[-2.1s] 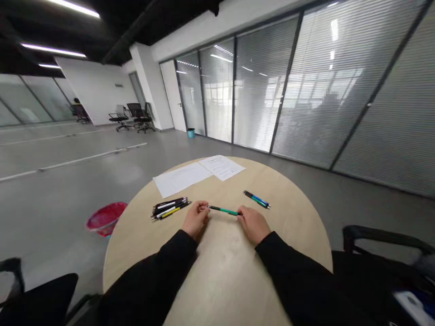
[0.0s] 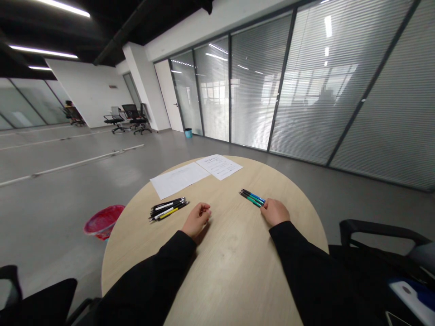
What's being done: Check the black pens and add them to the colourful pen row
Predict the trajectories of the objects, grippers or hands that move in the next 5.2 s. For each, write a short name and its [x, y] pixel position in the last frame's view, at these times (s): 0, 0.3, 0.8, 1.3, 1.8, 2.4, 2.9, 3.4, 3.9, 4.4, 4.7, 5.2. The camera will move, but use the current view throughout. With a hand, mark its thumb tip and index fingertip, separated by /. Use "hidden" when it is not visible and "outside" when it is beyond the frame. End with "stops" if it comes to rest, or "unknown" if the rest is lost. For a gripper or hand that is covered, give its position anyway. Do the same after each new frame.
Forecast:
white pen with black grip: hidden hidden hidden hidden hidden hidden hidden [196, 203] [221, 212] stops
left hand: [213, 212]/[210, 209] [213, 212]/[210, 209] [212, 212]/[210, 210] [204, 211]/[205, 211] [180, 205]/[181, 202] [179, 204]/[180, 204] [185, 201]/[187, 198] [208, 203]/[208, 202] [216, 213]/[212, 214] [211, 216]/[209, 218] [208, 216]/[206, 218] [208, 214]/[205, 217]
right hand: [264, 207]/[266, 210] [264, 206]/[266, 209] [264, 206]/[266, 208] [255, 205]/[257, 208] [246, 211]/[247, 214] [245, 212]/[245, 215] [242, 214]/[241, 217] [225, 215]/[220, 207] [224, 215]/[222, 215] [230, 214]/[228, 214] [234, 212]/[233, 212] [236, 213]/[237, 214]

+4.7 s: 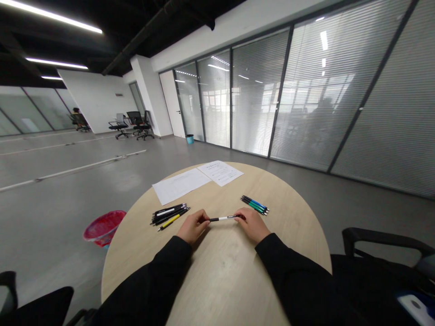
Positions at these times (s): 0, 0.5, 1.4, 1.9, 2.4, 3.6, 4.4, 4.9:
right hand: [236, 218]/[234, 219] [237, 219]/[238, 221] [241, 214]/[240, 216] stops

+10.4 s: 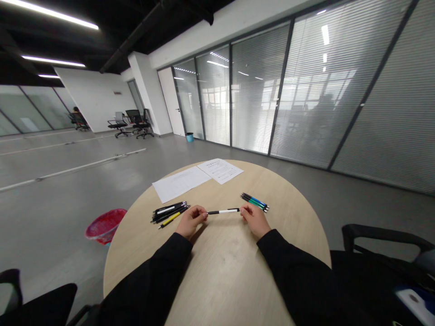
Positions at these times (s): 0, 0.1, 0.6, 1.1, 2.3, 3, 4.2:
right hand: [241, 209]/[241, 214] [241, 209]/[240, 212] [240, 211]/[240, 211] [241, 210]/[240, 212] [241, 209]/[242, 216] [241, 209]/[242, 216] [234, 221]/[231, 223]

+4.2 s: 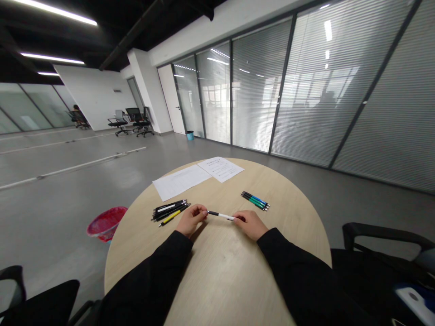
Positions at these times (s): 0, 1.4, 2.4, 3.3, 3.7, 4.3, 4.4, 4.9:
left hand: [210, 212]/[207, 213] [214, 213]/[211, 218] [214, 214]/[210, 220] [214, 214]/[211, 220] [213, 213]/[211, 220] [214, 213]/[212, 220] [216, 216]/[212, 218] [213, 212]/[210, 225]
right hand: [234, 219]/[231, 221] [239, 212]/[235, 215] stops

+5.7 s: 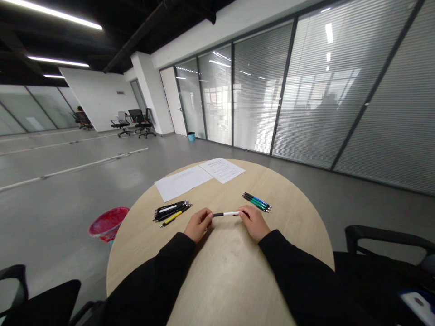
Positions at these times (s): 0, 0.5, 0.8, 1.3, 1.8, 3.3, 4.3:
white pen with black grip: [228, 214] [228, 213] [229, 211] [231, 210] [231, 211] [240, 209] [234, 214]
thin pen refill: hidden hidden hidden hidden hidden [214, 207] [221, 214]
left hand: [215, 214]/[212, 221] [214, 213]/[211, 217] [212, 215]/[210, 214] [210, 221]/[212, 222] [211, 222]/[213, 220] [206, 211]/[206, 215] [213, 216]/[212, 219]
right hand: [240, 212]/[236, 214] [240, 211]/[237, 214] [241, 211]/[237, 213] [243, 210]/[239, 212] [243, 210]/[239, 213] [250, 207]/[248, 208] [240, 215]/[237, 210]

